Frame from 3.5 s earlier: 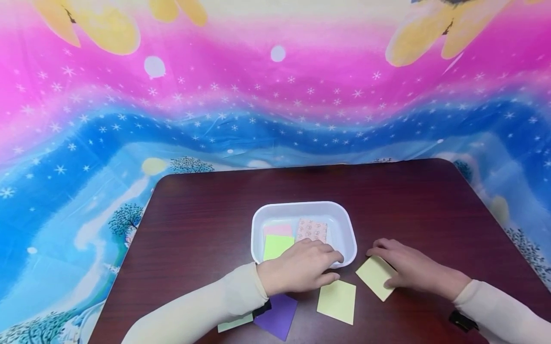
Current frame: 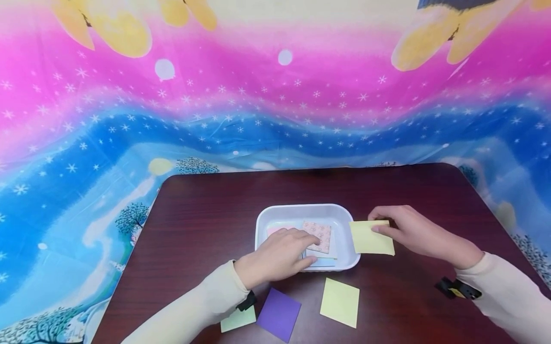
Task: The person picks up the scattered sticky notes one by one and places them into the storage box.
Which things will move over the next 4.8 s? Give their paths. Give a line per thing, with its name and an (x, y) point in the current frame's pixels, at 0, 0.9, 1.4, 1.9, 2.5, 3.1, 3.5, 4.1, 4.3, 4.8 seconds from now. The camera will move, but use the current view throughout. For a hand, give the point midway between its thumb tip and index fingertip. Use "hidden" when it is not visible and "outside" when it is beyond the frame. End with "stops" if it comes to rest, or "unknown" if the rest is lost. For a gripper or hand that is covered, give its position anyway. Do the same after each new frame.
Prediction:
pale yellow sticky note pad: hidden (344, 231) (329, 234) (320, 239) (313, 245) (312, 246) (308, 249) stops
left hand: (321, 252) (309, 244) (301, 243) (294, 243) (287, 241) (286, 240) (286, 241) (287, 247) (282, 249) (271, 250)

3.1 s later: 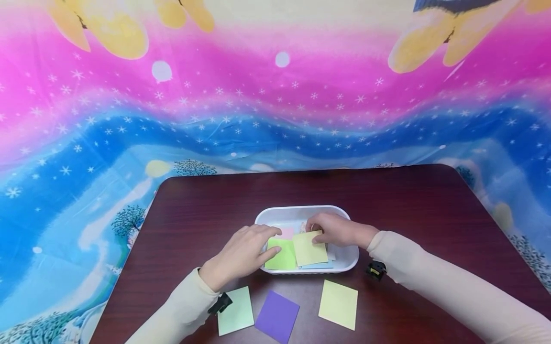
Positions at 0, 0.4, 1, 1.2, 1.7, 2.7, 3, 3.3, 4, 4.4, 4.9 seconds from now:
left hand: (284, 242) (284, 243) (285, 249) (280, 251) (269, 252) (246, 259) (243, 268) (244, 279) (244, 306) stops
right hand: (312, 240) (311, 235) (305, 237) (304, 243) (300, 249) (293, 256) (293, 258) (292, 258) (289, 259) stops

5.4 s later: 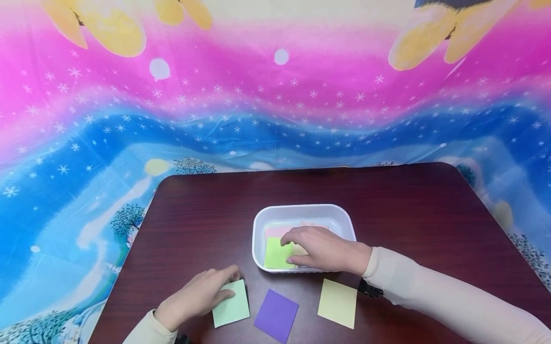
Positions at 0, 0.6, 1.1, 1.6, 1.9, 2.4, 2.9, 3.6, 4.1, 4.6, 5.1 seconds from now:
mint green sticky note pad: (230, 303) (215, 279) (214, 266) (217, 254) (224, 247) (238, 243) (255, 240) (272, 237) (280, 240) stops
left hand: (238, 290) (222, 270) (219, 256) (221, 244) (227, 238) (243, 235) (259, 232) (279, 229) (286, 233) (287, 233) (293, 231)
right hand: (287, 254) (277, 253) (280, 253) (285, 250) (288, 248) (296, 244) (308, 241) (315, 237) stops

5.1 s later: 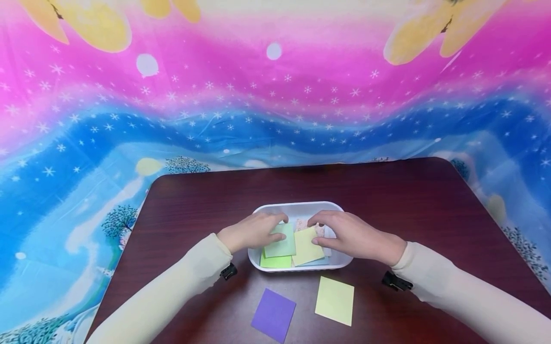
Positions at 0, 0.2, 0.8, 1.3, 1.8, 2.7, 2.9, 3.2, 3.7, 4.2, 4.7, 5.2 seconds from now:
left hand: (289, 230) (290, 229) (291, 228) (296, 236) (300, 241) (300, 242) (299, 242) stops
right hand: (313, 235) (313, 235) (315, 236) (321, 243) (331, 266) (340, 301) (337, 299) (336, 298) (334, 300) (336, 298) (337, 299) (334, 293)

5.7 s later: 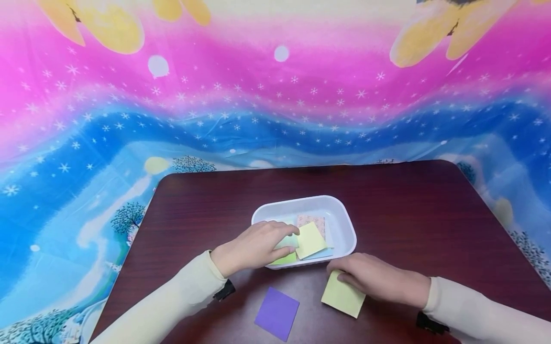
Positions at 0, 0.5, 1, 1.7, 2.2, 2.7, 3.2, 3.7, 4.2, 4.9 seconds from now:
pale yellow sticky note pad: (344, 294) (342, 275) (343, 253) (340, 229) (328, 222) (315, 227) (310, 231) stops
left hand: (300, 242) (299, 241) (304, 238) (301, 229) (287, 229) (277, 228) (274, 228) (276, 230) (278, 236) (280, 255)
right hand: (337, 280) (336, 261) (339, 238) (338, 216) (326, 208) (317, 215) (313, 220) (312, 223) (311, 223) (307, 243)

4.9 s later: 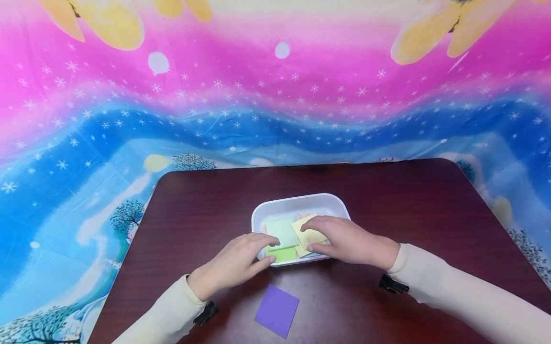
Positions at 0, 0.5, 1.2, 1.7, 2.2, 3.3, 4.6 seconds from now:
purple sticky note pad: (277, 311) (277, 311) (278, 312) (277, 310) (275, 312) (282, 299) (278, 255)
left hand: (280, 253) (285, 274) (286, 304) (285, 305) (283, 308) (289, 291) (280, 247)
right hand: (307, 241) (305, 249) (302, 262) (300, 268) (300, 266) (305, 251) (308, 238)

